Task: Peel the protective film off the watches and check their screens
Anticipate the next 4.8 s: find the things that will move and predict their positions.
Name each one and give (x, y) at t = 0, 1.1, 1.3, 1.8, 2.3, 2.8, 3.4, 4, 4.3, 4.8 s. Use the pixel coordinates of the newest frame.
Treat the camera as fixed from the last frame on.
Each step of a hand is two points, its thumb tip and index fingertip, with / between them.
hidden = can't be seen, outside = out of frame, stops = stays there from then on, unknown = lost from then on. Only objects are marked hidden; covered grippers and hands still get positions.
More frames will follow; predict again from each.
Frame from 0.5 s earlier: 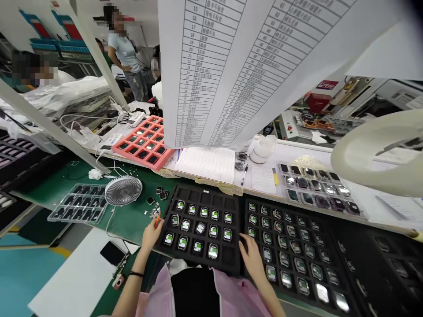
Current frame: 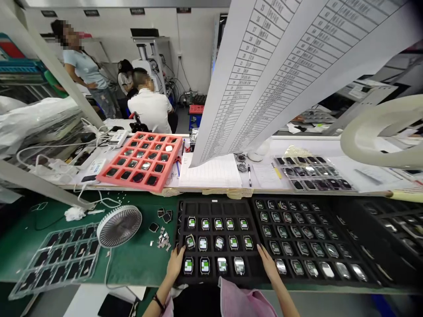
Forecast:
black and white pen: (250, 176) (264, 174) (275, 169) (270, 176) (274, 179) (276, 179) (277, 179) (253, 175) stops
left hand: (182, 247)/(181, 247) (182, 243)/(181, 242) (182, 243)/(181, 242) (181, 243)/(180, 244) (182, 242)/(179, 243) (181, 242)/(179, 243) (181, 242)/(179, 242) (182, 243)/(181, 242) (171, 246)/(171, 247) (172, 260)/(173, 257)
right hand: (259, 245)/(258, 243) (266, 165)/(260, 163) (274, 169)/(275, 167) (266, 172)/(270, 181) (269, 176)/(271, 181) (270, 176)/(272, 181) (270, 175)/(272, 182) (253, 169)/(249, 168) (271, 215)/(269, 209) (272, 261)/(261, 256)

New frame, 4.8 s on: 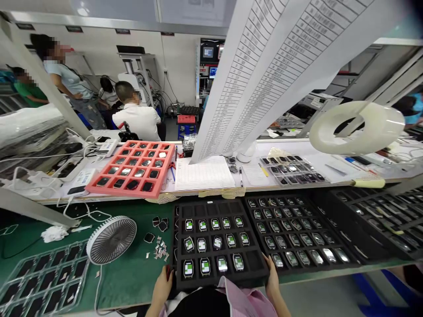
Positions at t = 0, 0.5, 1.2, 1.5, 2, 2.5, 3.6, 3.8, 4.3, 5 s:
orange pry stick: hidden hidden (216, 230) (208, 216) (202, 217) (201, 214) (211, 215) (223, 221) (234, 228) (241, 230)
silver smartwatch body: (189, 225) (189, 225) (189, 225) (188, 220) (187, 219) (181, 232) (185, 232) (196, 224) (204, 231) (208, 235)
silver smartwatch body: (202, 225) (202, 225) (202, 225) (202, 225) (200, 219) (199, 219) (204, 215) (213, 220) (221, 224) (226, 228)
left hand: (171, 269)/(172, 267) (166, 255)/(169, 256) (183, 223)/(188, 215) (185, 227)/(188, 215) (187, 224)/(188, 216) (185, 237)/(179, 228) (189, 237)/(183, 225) (199, 228)/(193, 216) (203, 227)/(203, 221) (208, 232)/(209, 225)
right hand: (270, 255)/(259, 252) (265, 247)/(263, 244) (211, 220)/(204, 227) (205, 217)/(202, 214) (201, 219)/(199, 213) (197, 217)/(198, 213) (206, 209)/(200, 211) (213, 216)/(210, 214) (221, 230)/(220, 216) (231, 228)/(225, 219)

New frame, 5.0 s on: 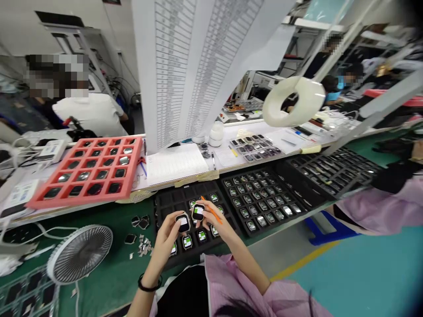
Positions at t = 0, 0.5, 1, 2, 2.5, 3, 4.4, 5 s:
right hand: (202, 211)/(197, 204) (199, 215)/(195, 206) (198, 214)/(194, 207) (198, 218)/(194, 207) (197, 219)/(194, 207) (198, 213)/(193, 210) (194, 215)/(191, 209) (195, 214)/(192, 206)

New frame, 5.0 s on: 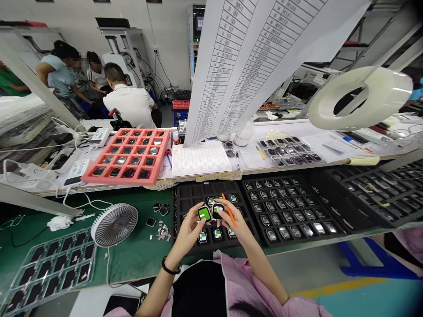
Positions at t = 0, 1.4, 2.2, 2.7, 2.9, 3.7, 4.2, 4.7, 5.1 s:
orange pry stick: (229, 210) (232, 210) (231, 209) (230, 210) (228, 213) (223, 217) (223, 219) (257, 242) (255, 242)
silver smartwatch body: (204, 214) (201, 217) (202, 217) (201, 216) (204, 217) (202, 223) stops
silver smartwatch body: (217, 211) (223, 212) (222, 210) (220, 209) (217, 213) (212, 220) stops
left hand: (205, 218)/(204, 203) (202, 215)/(204, 208) (203, 215)/(204, 208) (204, 218)/(203, 206) (207, 222)/(206, 206) (208, 226)/(214, 211) (209, 227)/(219, 212) (213, 227)/(213, 211) (213, 227)/(214, 212)
right hand: (218, 209)/(214, 201) (221, 208)/(218, 202) (218, 212)/(217, 201) (221, 211)/(217, 197) (220, 209)/(213, 200) (213, 223)/(207, 208) (210, 227)/(206, 209) (254, 235)/(231, 236) (250, 232)/(228, 235)

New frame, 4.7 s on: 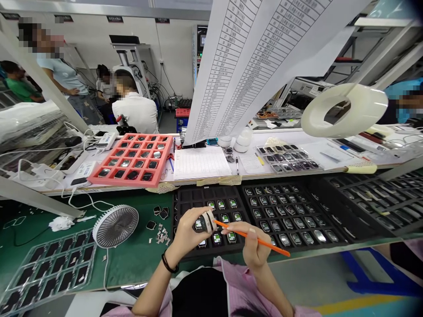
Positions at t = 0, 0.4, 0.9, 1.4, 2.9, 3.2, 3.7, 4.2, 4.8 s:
orange pry stick: (252, 238) (251, 239) (244, 237) (238, 231) (211, 198) (208, 200) (227, 200) (226, 197) (221, 196)
silver smartwatch body: (202, 224) (202, 225) (201, 223) (200, 217) (189, 198) (185, 208) stops
silver smartwatch body: (211, 220) (212, 221) (211, 219) (209, 214) (203, 203) (198, 206) stops
silver smartwatch body: hidden hidden hidden hidden hidden hidden (211, 205) (213, 204) (202, 204)
silver smartwatch body: (221, 204) (221, 204) (221, 204) (221, 204) (221, 204) (221, 204) (221, 203) (221, 202) (210, 202)
left hand: (212, 227)/(212, 211) (212, 227)/(213, 212) (210, 226)/(213, 209) (208, 222)/(211, 206) (192, 204)/(191, 196) (188, 212)/(189, 205) (211, 210)/(212, 203) (214, 211)/(214, 201) (206, 209)/(202, 198)
right hand: (250, 232)/(228, 233) (246, 229)/(226, 232) (241, 227)/(219, 232) (233, 224)/(215, 228) (202, 199)/(208, 205) (200, 201)/(204, 206) (224, 203)/(222, 202) (222, 198)/(220, 200) (213, 205)/(212, 199)

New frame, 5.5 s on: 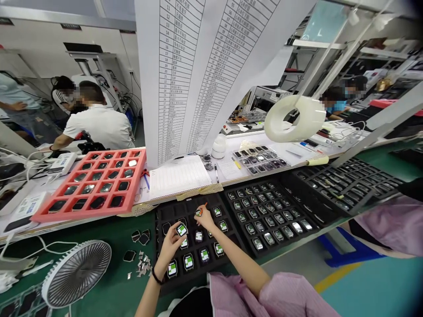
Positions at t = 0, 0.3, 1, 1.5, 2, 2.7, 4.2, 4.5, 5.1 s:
orange pry stick: (202, 208) (209, 211) (203, 204) (204, 208) (205, 206) (206, 204) (216, 220) (216, 222) (219, 225)
silver smartwatch body: (181, 230) (183, 231) (180, 235) (182, 236) (180, 239) (180, 237) (187, 231) (188, 232) (188, 238)
silver smartwatch body: (198, 213) (202, 216) (206, 216) (206, 216) (205, 215) (203, 213) (204, 230) stops
left hand: (185, 233)/(181, 222) (186, 235)/(182, 224) (183, 238)/(179, 226) (184, 240)/(181, 228) (181, 242)/(178, 230) (179, 239)/(178, 228) (184, 228)/(189, 218) (188, 231)/(189, 219) (195, 249)/(188, 221)
right hand: (196, 215)/(197, 211) (206, 212)/(205, 214) (210, 216)/(201, 215) (215, 218)/(205, 221) unknown

